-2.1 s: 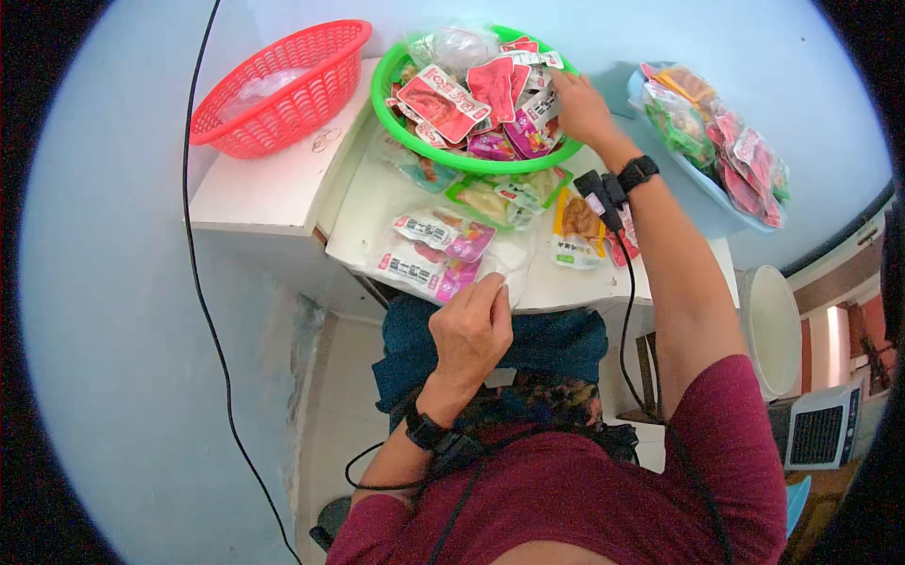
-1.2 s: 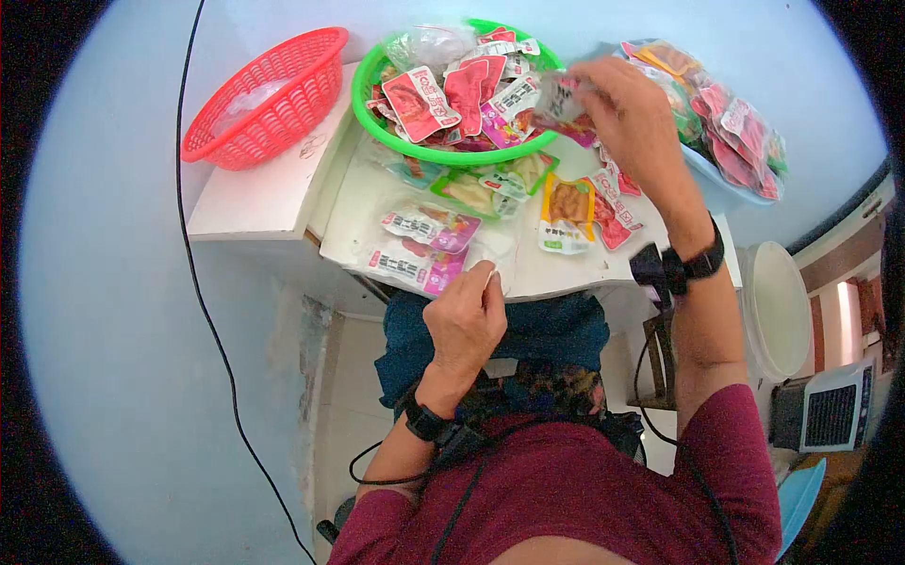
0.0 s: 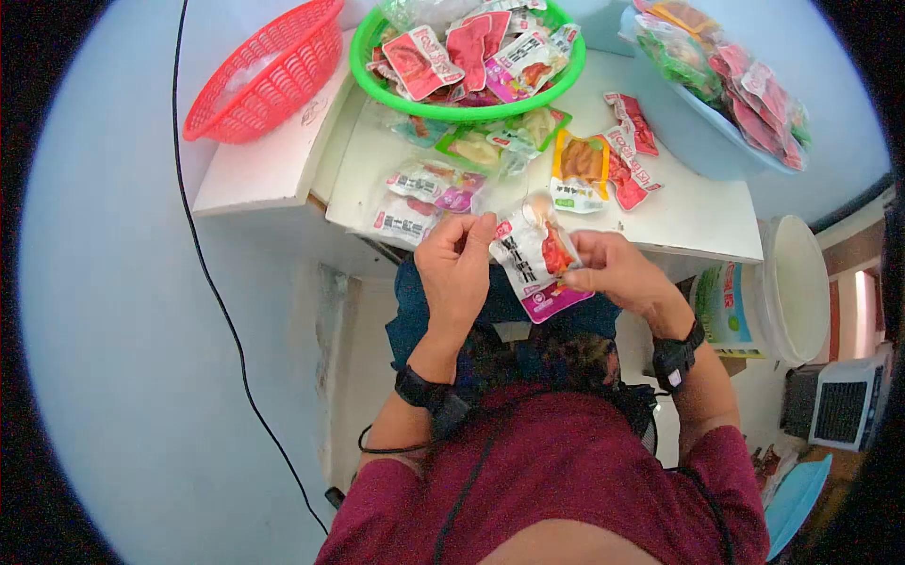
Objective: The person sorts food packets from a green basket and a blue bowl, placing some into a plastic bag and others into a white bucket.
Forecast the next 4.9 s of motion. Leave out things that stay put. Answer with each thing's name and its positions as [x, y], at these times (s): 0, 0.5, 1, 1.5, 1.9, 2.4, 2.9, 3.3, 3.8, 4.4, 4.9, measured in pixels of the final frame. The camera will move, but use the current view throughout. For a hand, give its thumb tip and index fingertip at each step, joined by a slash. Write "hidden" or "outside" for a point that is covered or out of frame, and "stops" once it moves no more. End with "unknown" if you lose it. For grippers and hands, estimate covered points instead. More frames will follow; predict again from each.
clear zip bag with purple snack packets: [438, 201] [434, 210] [423, 206] [428, 208] [427, 200] [429, 198] [418, 200] [424, 197] [425, 200] [437, 199] [446, 201]
white and purple snack packet: [540, 258] [571, 262] [532, 233] [464, 184] [441, 182] [430, 177] stops
white and purple snack packet: [526, 64] [526, 64] [526, 64] [526, 64] [526, 64] [526, 64] [526, 64] [509, 73] [515, 59] [580, 122] [606, 206]
left hand: [489, 218]/[488, 231] [499, 233]/[494, 230] [490, 234]/[491, 211] [496, 246]/[504, 222] [497, 247]/[510, 225] [497, 245]/[504, 227] [492, 245]/[486, 218] [495, 251]/[484, 229] [491, 250]/[485, 241] [496, 244]/[491, 242] [502, 238]/[497, 235]
right hand: [562, 277]/[548, 256] [607, 252]/[596, 242] [566, 212]/[547, 201] [492, 190]/[482, 175] [482, 190]/[475, 173] [486, 195]/[481, 180] [557, 73]/[555, 49] [522, 69]/[492, 40] [533, 60]/[522, 54] [619, 133]/[614, 123] [635, 226]/[635, 202]

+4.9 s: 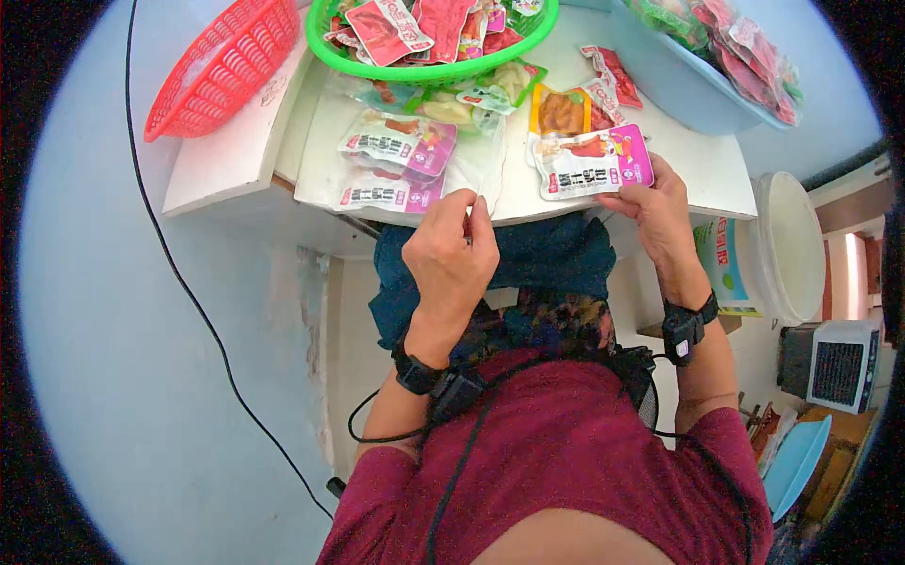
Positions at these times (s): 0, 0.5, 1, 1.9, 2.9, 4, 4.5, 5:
clear zip bag with purple snack packets: [414, 165] [405, 166] [397, 171] [384, 172] [419, 173] [494, 182] [506, 125] [528, 123]
white and purple snack packet: [591, 161] [573, 190] [512, 185] [384, 184] [383, 187] hidden hidden hidden
left hand: [479, 201]/[473, 197] [480, 203]/[473, 199] [479, 202]/[474, 199] [456, 203]/[452, 191] [473, 277]/[486, 239] [275, 160]/[273, 154] [359, 123]/[348, 122] [456, 117]/[443, 67]
right hand: [624, 182]/[622, 156] [613, 189]/[603, 175] [550, 189]/[539, 164] [433, 191]/[427, 182] [511, 143]/[500, 112] [582, 30]/[588, 32] [608, 66]/[607, 68] [613, 58]/[603, 56]

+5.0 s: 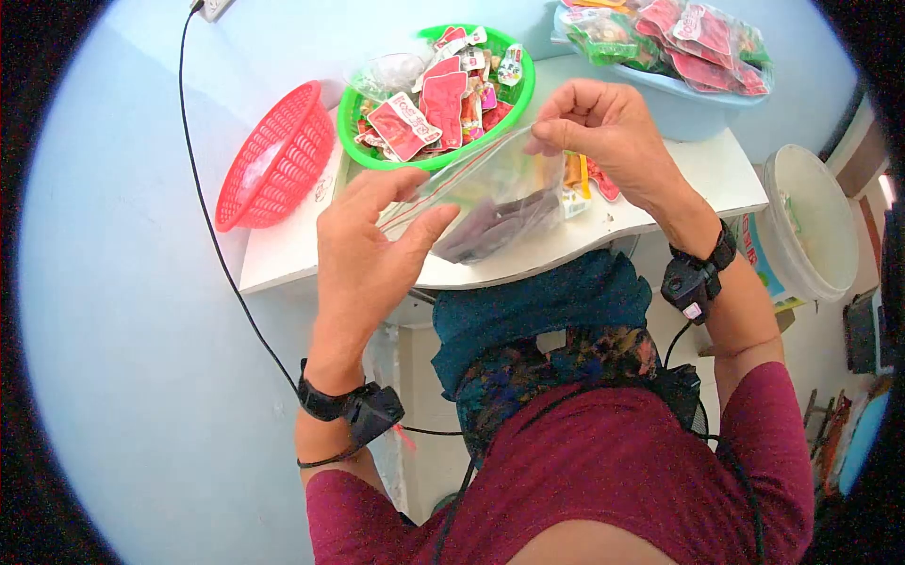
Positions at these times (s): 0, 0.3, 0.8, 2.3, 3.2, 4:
clear zip bag with purple snack packets: [488, 202] [499, 201] [508, 206] [519, 212] [470, 207] [476, 215]
left hand: [438, 211]/[422, 178] [446, 197]/[436, 188] [448, 210]/[439, 206] [482, 183]/[471, 180] [382, 209]/[382, 213] [442, 196]/[434, 186]
right hand: [540, 129]/[536, 128] [548, 128]/[544, 129] [549, 148]/[548, 152] [536, 155]/[528, 157] [531, 131]/[520, 145] [523, 124]/[524, 145]

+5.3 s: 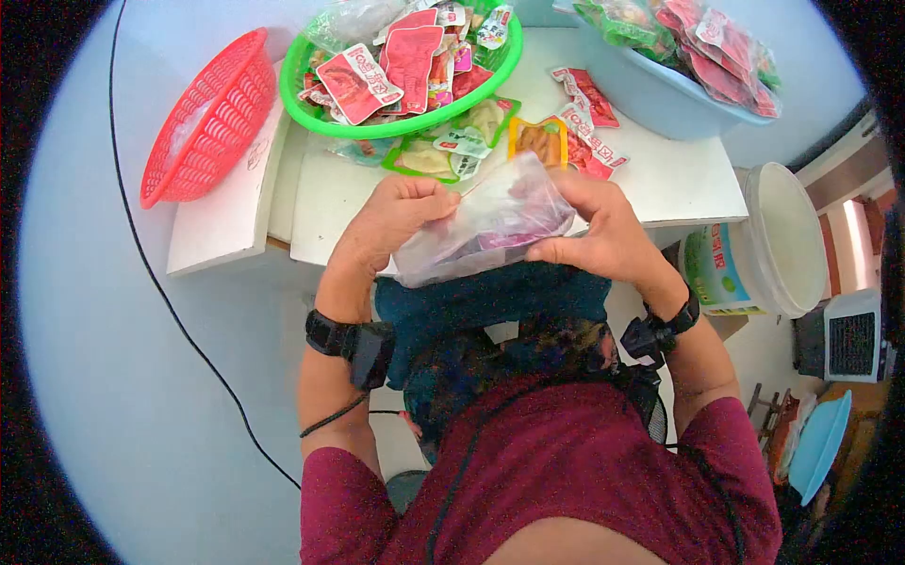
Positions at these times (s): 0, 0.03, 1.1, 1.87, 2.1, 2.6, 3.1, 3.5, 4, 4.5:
clear zip bag with purple snack packets: [485, 223] [485, 219] [535, 235] [672, 265] [677, 276] [807, 231] [763, 256] [763, 256] hidden hidden
left hand: [455, 197]/[451, 217] [454, 199]/[450, 218] [536, 291]/[520, 231] [689, 288]/[679, 250] [698, 293]/[685, 260] [682, 277]/[670, 270] [656, 303]/[651, 303] [639, 318]/[638, 311] [580, 285]/[586, 280] [329, 77]/[325, 70]
right hand: [534, 260]/[520, 189] [536, 256]/[528, 173] [609, 261]/[595, 233] [755, 285]/[729, 241] [742, 292]/[724, 262] [831, 246]/[825, 230] [791, 267]/[788, 267] [798, 254]/[798, 248] [648, 205]/[647, 194] [605, 170]/[612, 175]

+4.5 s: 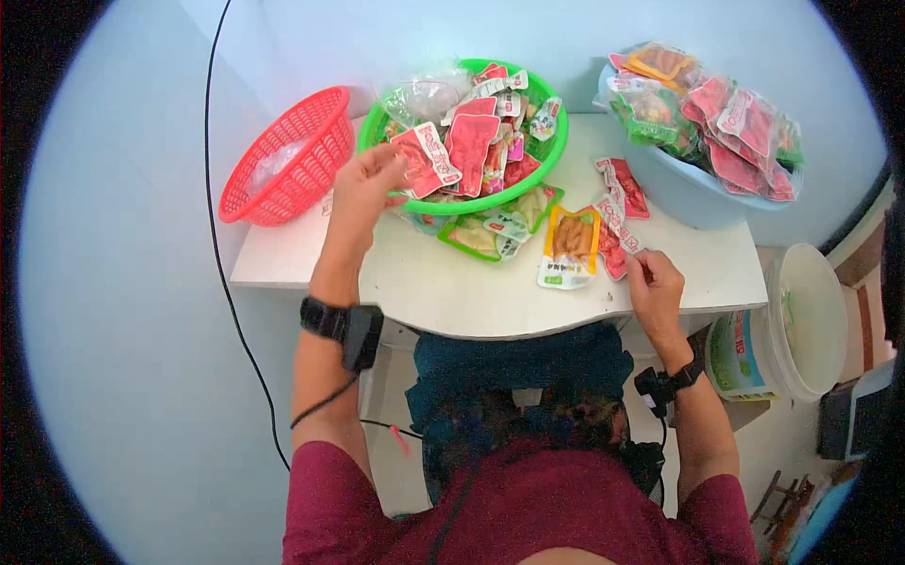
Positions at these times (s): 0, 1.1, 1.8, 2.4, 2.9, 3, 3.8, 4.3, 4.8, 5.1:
crumpled clear plastic bag: [424, 96] [437, 83] [449, 81] [336, 39] [279, 131] [281, 131] [268, 157] stops
empty clear zip bag: hidden hidden hidden hidden hidden hidden [505, 254] [507, 310] [503, 351] [520, 380]
left hand: [401, 160]/[399, 150] [451, 78]/[391, 64] [444, 81]/[439, 69] [310, 53]/[312, 34] [293, 130]/[260, 118] [276, 117]/[249, 106] [437, 252]/[407, 206] [439, 320]/[432, 302] [419, 331]/[416, 324] [443, 354]/[439, 342]
right hand: [628, 259]/[635, 264] [622, 266]/[630, 267] [621, 268]/[629, 267] [622, 266]/[628, 266] [623, 266]/[629, 266] [621, 265]/[628, 265] [623, 271]/[615, 276] [581, 300]/[573, 294] [602, 307]/[591, 306] [607, 302]/[593, 314]

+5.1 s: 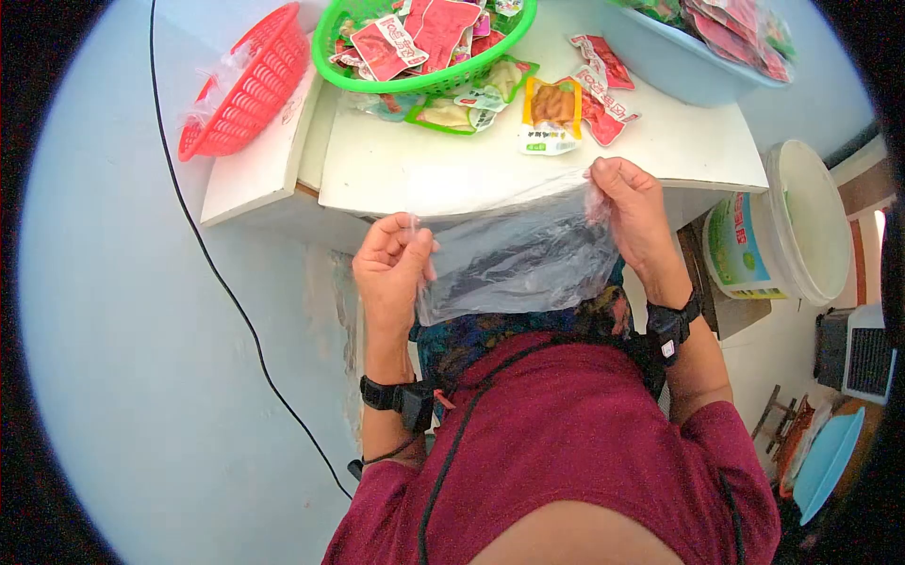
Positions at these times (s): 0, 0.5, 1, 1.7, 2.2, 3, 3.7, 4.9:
empty clear zip bag: [512, 251] [496, 247] [494, 232] [515, 256] [409, 230] [432, 173] [430, 192] [373, 142]
left hand: [422, 232]/[416, 220] [406, 235]/[403, 229] [398, 241]/[395, 236] [426, 252]/[431, 247] [321, 281]/[306, 285] [449, 252]/[449, 239] [395, 227]/[391, 221] [384, 172]/[383, 163]
right hand: [600, 159]/[586, 174] [588, 212]/[565, 194] [582, 214]/[574, 215] [605, 183]/[597, 198] [569, 203]/[576, 181] [468, 217]/[444, 217] [493, 226]/[489, 213] [494, 145]/[501, 136]

